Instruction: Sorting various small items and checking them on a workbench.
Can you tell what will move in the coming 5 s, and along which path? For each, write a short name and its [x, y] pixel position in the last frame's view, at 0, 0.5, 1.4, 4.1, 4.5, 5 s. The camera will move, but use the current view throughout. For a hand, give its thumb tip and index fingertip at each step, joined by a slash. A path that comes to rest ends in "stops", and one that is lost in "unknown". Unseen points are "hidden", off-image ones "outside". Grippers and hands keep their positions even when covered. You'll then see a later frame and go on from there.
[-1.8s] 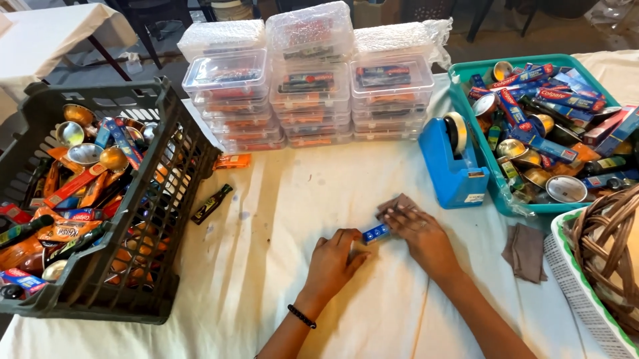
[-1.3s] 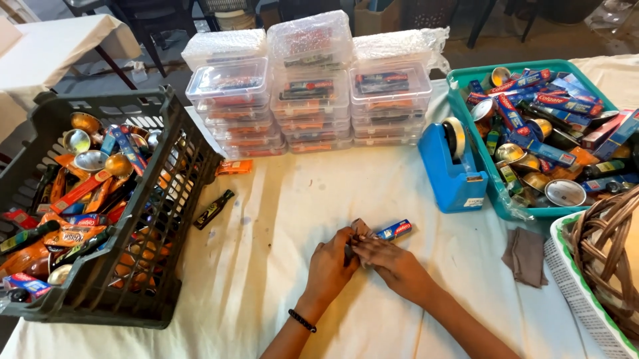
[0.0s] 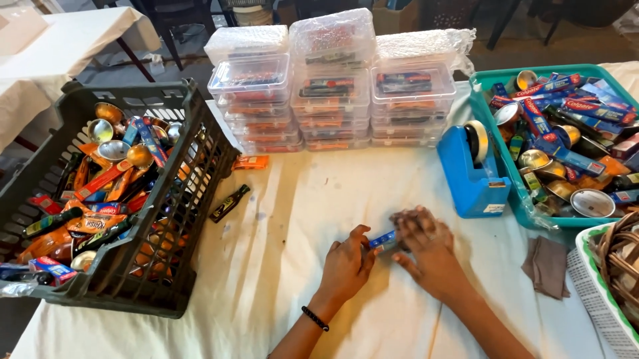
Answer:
small blue toothpaste box: [385, 238] [389, 239] [387, 239] [385, 242] [377, 246] [403, 229]
brown wiping cloth: [404, 220] [404, 222] [403, 224] [409, 235] [398, 233] [387, 234]
right hand: [396, 255]/[403, 221] [405, 249]/[405, 221] [391, 258]/[402, 223] outside/[524, 342] [403, 249]/[401, 224] [405, 251]/[384, 238]

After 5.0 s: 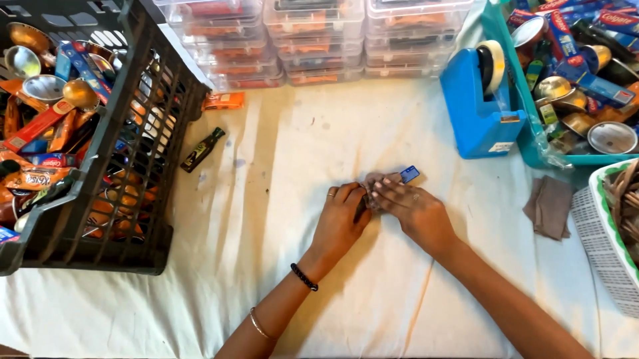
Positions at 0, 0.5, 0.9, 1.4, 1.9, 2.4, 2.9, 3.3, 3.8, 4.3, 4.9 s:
small blue toothpaste box: [399, 181] [378, 197] [374, 198] [404, 181] [403, 184] [399, 188] [375, 206] [373, 209] [369, 212] [386, 196] [438, 117]
brown wiping cloth: [381, 187] [404, 181] [399, 180] [393, 191] [384, 194] [387, 200] [400, 182] [410, 173] [398, 187] [422, 217] [407, 205]
small dark green bottle: [203, 150] [203, 150] [203, 150] [203, 150] [203, 150] [203, 150] [203, 150] [203, 150] [203, 150] [203, 150] [357, 185]
left hand: [366, 212]/[365, 192] [368, 215]/[366, 188] [368, 216]/[366, 187] [378, 216]/[361, 199] [378, 221]/[370, 197] [370, 230]/[379, 223] [365, 227]/[372, 217] [370, 228]/[361, 198] [366, 230]/[364, 196] [216, 181]/[190, 162] [329, 206]/[328, 185]
right hand: [401, 204]/[378, 191] [415, 201]/[397, 186] [412, 197]/[393, 180] [403, 211]/[387, 196] [399, 215]/[387, 204] [398, 216]/[385, 207] [406, 210]/[386, 193] [405, 206]/[389, 185] [408, 213]/[381, 201] [412, 221]/[399, 206] [443, 185]/[434, 160]

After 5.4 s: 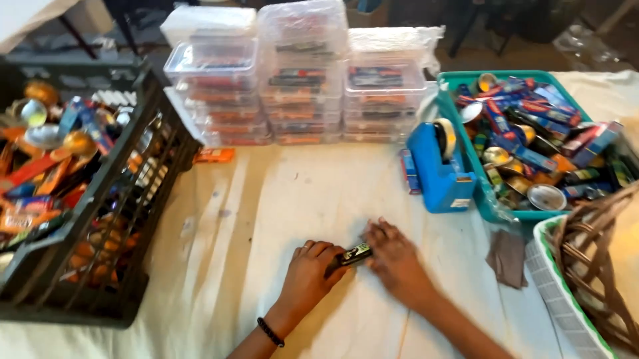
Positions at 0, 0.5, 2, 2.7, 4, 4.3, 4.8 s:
brown wiping cloth: [373, 234] [374, 232] [362, 257] [374, 250] [367, 236] [363, 252] [377, 237]
small dark green bottle: [352, 256] [352, 254] [359, 247] [357, 248] [359, 243] [363, 244] [360, 247]
left hand: [344, 269]/[341, 250] [349, 270]/[341, 254] [356, 293]/[354, 269] [359, 281]/[353, 255] [346, 266]/[351, 238] [346, 265]/[353, 236] [348, 267]/[353, 229]
right hand: [372, 258]/[373, 223] [389, 250]/[365, 236] [366, 275]/[361, 258] [369, 256]/[369, 245] [376, 253]/[369, 241] [367, 263]/[359, 253] [376, 247]/[372, 234]

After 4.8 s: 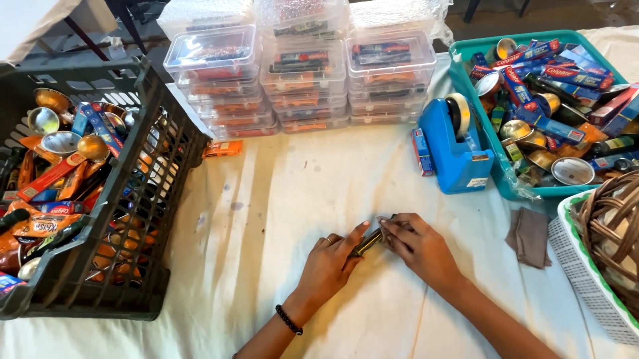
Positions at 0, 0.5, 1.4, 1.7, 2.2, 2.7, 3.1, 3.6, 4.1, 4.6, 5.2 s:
brown wiping cloth: [389, 228] [376, 242] [375, 242] [378, 229] [378, 212] [369, 221] [368, 224] [367, 226] [359, 220] hidden hidden
small dark green bottle: [371, 239] [379, 235] [376, 238] [363, 237] [358, 214] [361, 218] [363, 220] [364, 220] [365, 210] [363, 208] [365, 198]
left hand: [360, 259]/[364, 221] [359, 257]/[367, 219] [364, 258]/[366, 225] [360, 244]/[359, 210] [343, 229]/[341, 208] [357, 238]/[353, 217] [364, 244]/[359, 218] [361, 239]/[356, 217] [356, 231]/[350, 203] [355, 229]/[349, 205] [351, 224]/[344, 196]
right hand: [389, 238]/[383, 226] [381, 255]/[368, 243] [383, 256]/[368, 244] [387, 236]/[374, 225] [381, 221]/[373, 209] [381, 231]/[366, 218] [380, 233]/[365, 216] [379, 239]/[363, 229] [364, 227]/[358, 212] [362, 216]/[360, 210] [367, 212]/[357, 197]

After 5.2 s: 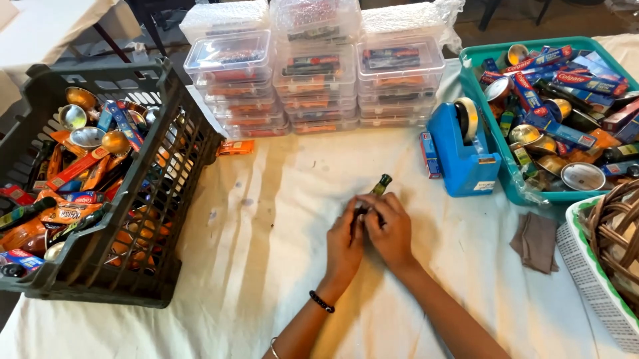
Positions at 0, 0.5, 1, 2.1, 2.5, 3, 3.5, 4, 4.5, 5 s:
brown wiping cloth: hidden [350, 198] [381, 190] [396, 186] [371, 196] [372, 201] [386, 201] [374, 194] [345, 208] [378, 204]
small dark green bottle: [371, 198] [352, 189] [375, 209] [384, 215] [336, 186] [372, 197] [377, 214] [346, 200] [347, 193] [371, 231]
left hand: [357, 223]/[351, 195] [355, 219]/[359, 207] [369, 221]/[374, 215] [383, 237]/[379, 211] [343, 208]/[329, 186] [362, 222]/[359, 193] [387, 234]/[376, 203] [344, 213]/[351, 197] [353, 219]/[352, 202] [379, 237]/[380, 237]
right hand: [372, 212]/[363, 197] [357, 216]/[352, 188] [386, 199]/[383, 174] [403, 192]/[385, 177] [371, 209]/[369, 187] [366, 206]/[377, 178] [396, 195]/[395, 176] [384, 197]/[388, 199] [370, 212]/[368, 215] [385, 197]/[374, 211]

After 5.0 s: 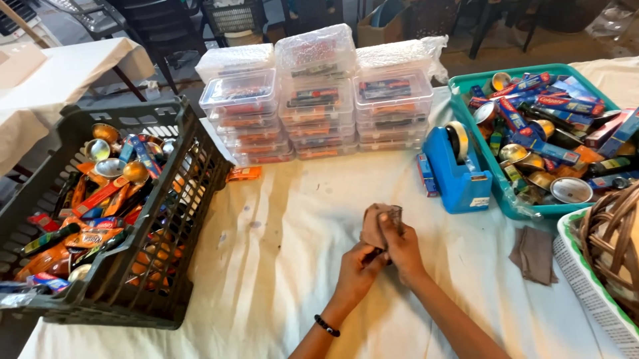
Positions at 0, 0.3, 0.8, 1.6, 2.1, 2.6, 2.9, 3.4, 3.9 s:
brown wiping cloth: [379, 225] [415, 215] [375, 223] [394, 222] [408, 211] [394, 232] [403, 232] [388, 243] [382, 238]
small dark green bottle: [373, 251] [394, 236] [368, 228] [383, 249] [363, 221] [384, 261] [393, 248] [389, 259] [381, 236]
left hand: [382, 257]/[383, 257] [391, 254]/[391, 231] [372, 244]/[369, 224] [391, 268]/[382, 237] [362, 244]/[364, 230] [393, 271]/[386, 270] [392, 270]/[395, 252] [389, 273]/[383, 275] [380, 259]/[382, 252]
right hand: [385, 218]/[376, 232] [418, 206]/[393, 223] [402, 224]/[384, 226] [405, 217]/[387, 235] [427, 218]/[403, 203] [384, 230]/[390, 219] [412, 219]/[383, 236] [398, 225]/[390, 250] [373, 224]/[370, 231]

